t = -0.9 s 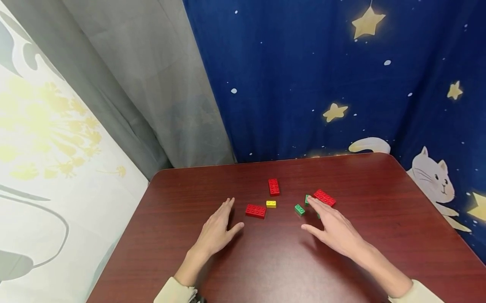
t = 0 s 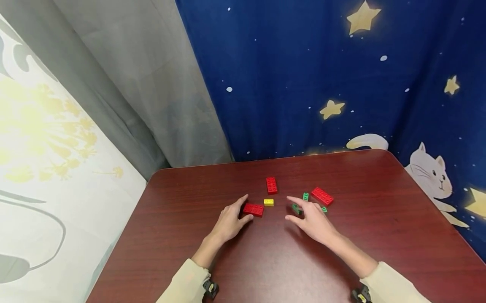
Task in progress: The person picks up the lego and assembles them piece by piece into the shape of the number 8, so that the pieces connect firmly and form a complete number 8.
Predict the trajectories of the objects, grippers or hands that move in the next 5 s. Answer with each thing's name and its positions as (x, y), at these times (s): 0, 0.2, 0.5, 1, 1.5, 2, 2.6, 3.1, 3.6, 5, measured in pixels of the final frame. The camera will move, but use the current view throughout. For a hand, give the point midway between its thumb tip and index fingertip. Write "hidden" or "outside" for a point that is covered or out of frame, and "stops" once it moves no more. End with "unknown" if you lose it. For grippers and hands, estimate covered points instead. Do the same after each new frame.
large red lego brick: (254, 210) (254, 210) (254, 210) (255, 211) (254, 214) (255, 217) (256, 219) (257, 220) (260, 221) (271, 226)
small yellow lego brick: (269, 202) (269, 202) (269, 202) (268, 202) (265, 203) (264, 203) (264, 203) (265, 203) (270, 202) (280, 220)
left hand: (246, 206) (247, 206) (246, 207) (247, 208) (247, 212) (247, 215) (249, 218) (250, 219) (252, 221) (263, 226)
right hand: (283, 208) (278, 205) (272, 203) (266, 203) (262, 203) (259, 202) (258, 203) (259, 203) (265, 202) (275, 221)

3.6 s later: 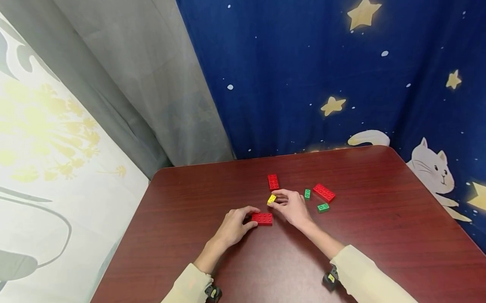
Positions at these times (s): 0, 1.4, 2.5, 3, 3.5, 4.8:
large red lego brick: (262, 219) (273, 224) stops
small yellow lego brick: (272, 199) (282, 217) stops
left hand: (255, 218) (265, 223) stops
right hand: (267, 199) (277, 218) (278, 221) stops

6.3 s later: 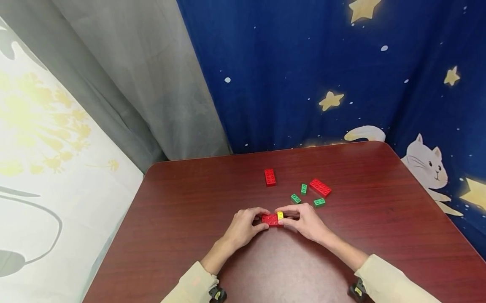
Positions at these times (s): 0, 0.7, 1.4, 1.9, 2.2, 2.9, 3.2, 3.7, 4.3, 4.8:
small green lego brick: (296, 199) (296, 199) (296, 199) (296, 199) (296, 199) (296, 199) (295, 200) (292, 199) (289, 200) (282, 202)
right hand: (273, 217) (273, 217) (291, 199) (293, 198) (292, 198) (292, 198) (292, 199) (288, 198) (284, 199) (277, 203)

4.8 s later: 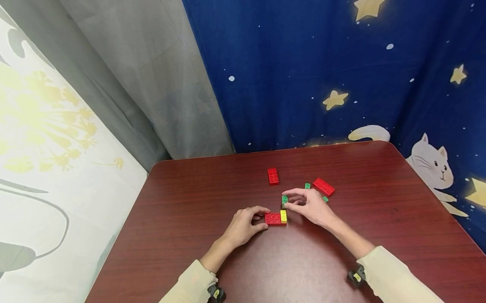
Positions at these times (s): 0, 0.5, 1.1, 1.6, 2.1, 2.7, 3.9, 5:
small green lego brick: (285, 200) (277, 206) (270, 212) stops
right hand: (280, 201) (271, 207) (265, 213) (263, 215) (262, 215) (261, 216) (268, 213) (275, 217)

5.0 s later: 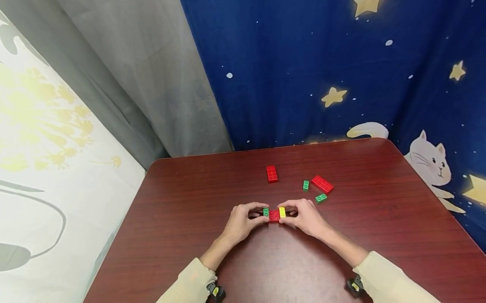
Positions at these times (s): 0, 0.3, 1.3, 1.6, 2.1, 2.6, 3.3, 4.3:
left hand: (265, 214) (265, 214) (265, 215) (266, 215) (266, 214) (262, 190) (267, 176) (269, 172)

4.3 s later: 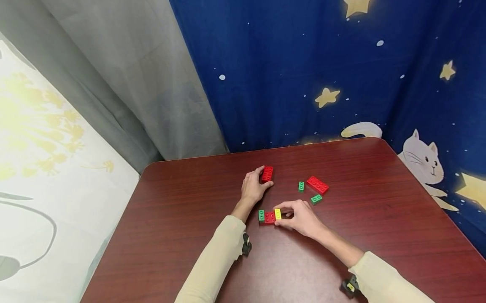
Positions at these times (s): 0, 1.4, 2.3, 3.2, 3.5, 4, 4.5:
large red lego brick: (267, 174) (270, 181) (271, 196) (269, 209) stops
left hand: (264, 174) (262, 181) (259, 197) (258, 209) (258, 211) stops

